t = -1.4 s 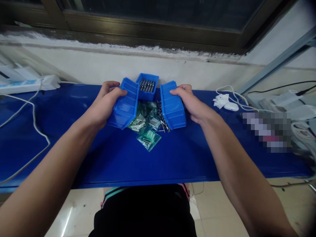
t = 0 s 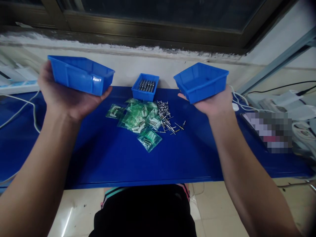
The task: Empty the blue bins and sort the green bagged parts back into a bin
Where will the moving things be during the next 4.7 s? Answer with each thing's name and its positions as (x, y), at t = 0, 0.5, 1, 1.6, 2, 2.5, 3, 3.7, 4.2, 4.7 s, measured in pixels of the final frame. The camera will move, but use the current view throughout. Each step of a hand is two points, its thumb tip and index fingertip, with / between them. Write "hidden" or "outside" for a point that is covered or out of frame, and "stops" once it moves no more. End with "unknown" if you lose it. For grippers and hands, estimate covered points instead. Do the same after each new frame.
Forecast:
blue plastic bin: (81, 75) (99, 82) (107, 85) (114, 84) (118, 84) stops
blue plastic bin: (201, 82) (188, 90) (184, 90) (175, 88) (174, 88) (173, 88) (173, 88) (174, 87) (173, 80) (169, 86)
left hand: (66, 54)/(94, 57) (85, 74)/(103, 69) (103, 76)/(103, 77) (114, 86)/(100, 78) (119, 90)/(105, 80) (120, 94)/(110, 83) (130, 108)/(134, 102) (126, 97)/(127, 90) (121, 98)/(122, 88) (123, 99)/(123, 89)
right hand: (215, 70)/(194, 70) (201, 74)/(188, 79) (191, 78)/(187, 79) (178, 90)/(187, 76) (178, 89)/(179, 83) (175, 90)/(178, 85) (173, 93)/(175, 87) (173, 93)/(174, 93) (170, 92)/(173, 93) (167, 95)/(172, 96)

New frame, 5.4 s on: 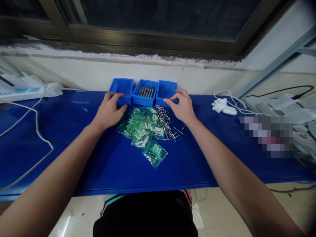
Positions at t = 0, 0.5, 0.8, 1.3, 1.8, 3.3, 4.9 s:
blue plastic bin: (145, 93) (145, 93) (147, 93) (147, 92) (146, 92) (160, 107) (198, 118)
bunch of gray metal cylinders: (146, 92) (146, 92) (147, 92) (146, 90) (145, 90) (156, 105) (197, 121)
left hand: (126, 106)/(123, 95) (129, 102)/(129, 91) (140, 98)/(142, 97) (143, 98)/(144, 95) (129, 103)/(128, 96) (151, 100)/(150, 93) unknown
right hand: (165, 100)/(170, 102) (166, 103)/(172, 105) (167, 102)/(170, 102) (170, 102)/(171, 100) (151, 102)/(150, 97) (172, 97)/(163, 89) (199, 115)/(204, 102)

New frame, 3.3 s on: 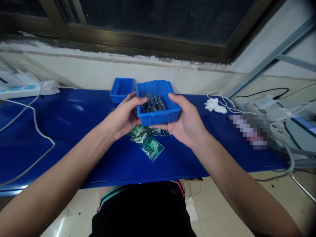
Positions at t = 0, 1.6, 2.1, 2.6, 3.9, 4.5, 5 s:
blue plastic bin: (157, 105) (192, 116) (192, 116) hidden (191, 114) (188, 113) (197, 110)
bunch of gray metal cylinders: (154, 104) (191, 119) (189, 119) hidden (174, 124) (171, 129) (171, 129)
right hand: (168, 96)/(160, 89) (193, 113)/(198, 102) (185, 129)/(203, 114) unknown

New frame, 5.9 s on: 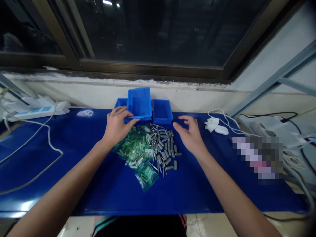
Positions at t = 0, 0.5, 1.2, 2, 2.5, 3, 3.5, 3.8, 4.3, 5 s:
blue plastic bin: (139, 105) (142, 109) (142, 112) stops
left hand: (138, 118)/(133, 117) (141, 121)/(138, 115) (143, 133)/(139, 116) (143, 136)/(137, 119) (143, 135)/(138, 119) (142, 134)/(140, 121) (143, 137)/(143, 124) stops
right hand: (174, 123)/(179, 118) (165, 129)/(167, 119) (155, 125)/(158, 115) (150, 127)/(153, 115) (149, 128)/(153, 115) (149, 130)/(153, 115) (157, 139)/(154, 133) (156, 139)/(153, 135) (154, 139)/(152, 137) (154, 138)/(150, 135)

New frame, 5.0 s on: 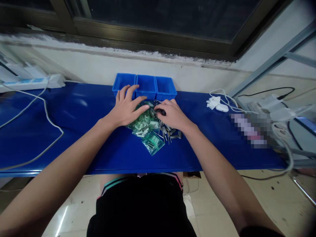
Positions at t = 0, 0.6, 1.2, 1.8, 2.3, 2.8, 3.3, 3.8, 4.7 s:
left hand: (147, 107)/(146, 99) (148, 108)/(147, 100) (148, 108)/(147, 101) (148, 109)/(147, 101) (148, 109)/(147, 101) (148, 109)/(147, 101) (148, 108)/(147, 101) (147, 108)/(146, 101) (154, 112)/(148, 112)
right hand: (158, 112)/(153, 110) (157, 112)/(152, 109) (150, 117)/(150, 111) (152, 114)/(151, 114) (152, 114)/(151, 116) (155, 116)/(155, 117) (156, 116)/(158, 117) (156, 115)/(157, 117) (154, 110)/(149, 110)

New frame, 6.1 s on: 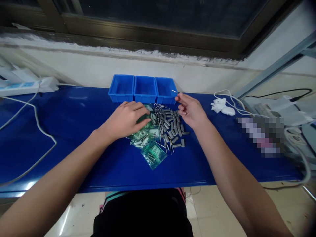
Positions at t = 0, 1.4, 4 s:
right hand: (177, 93)/(179, 96) (175, 93)/(174, 98) (148, 110)/(140, 104)

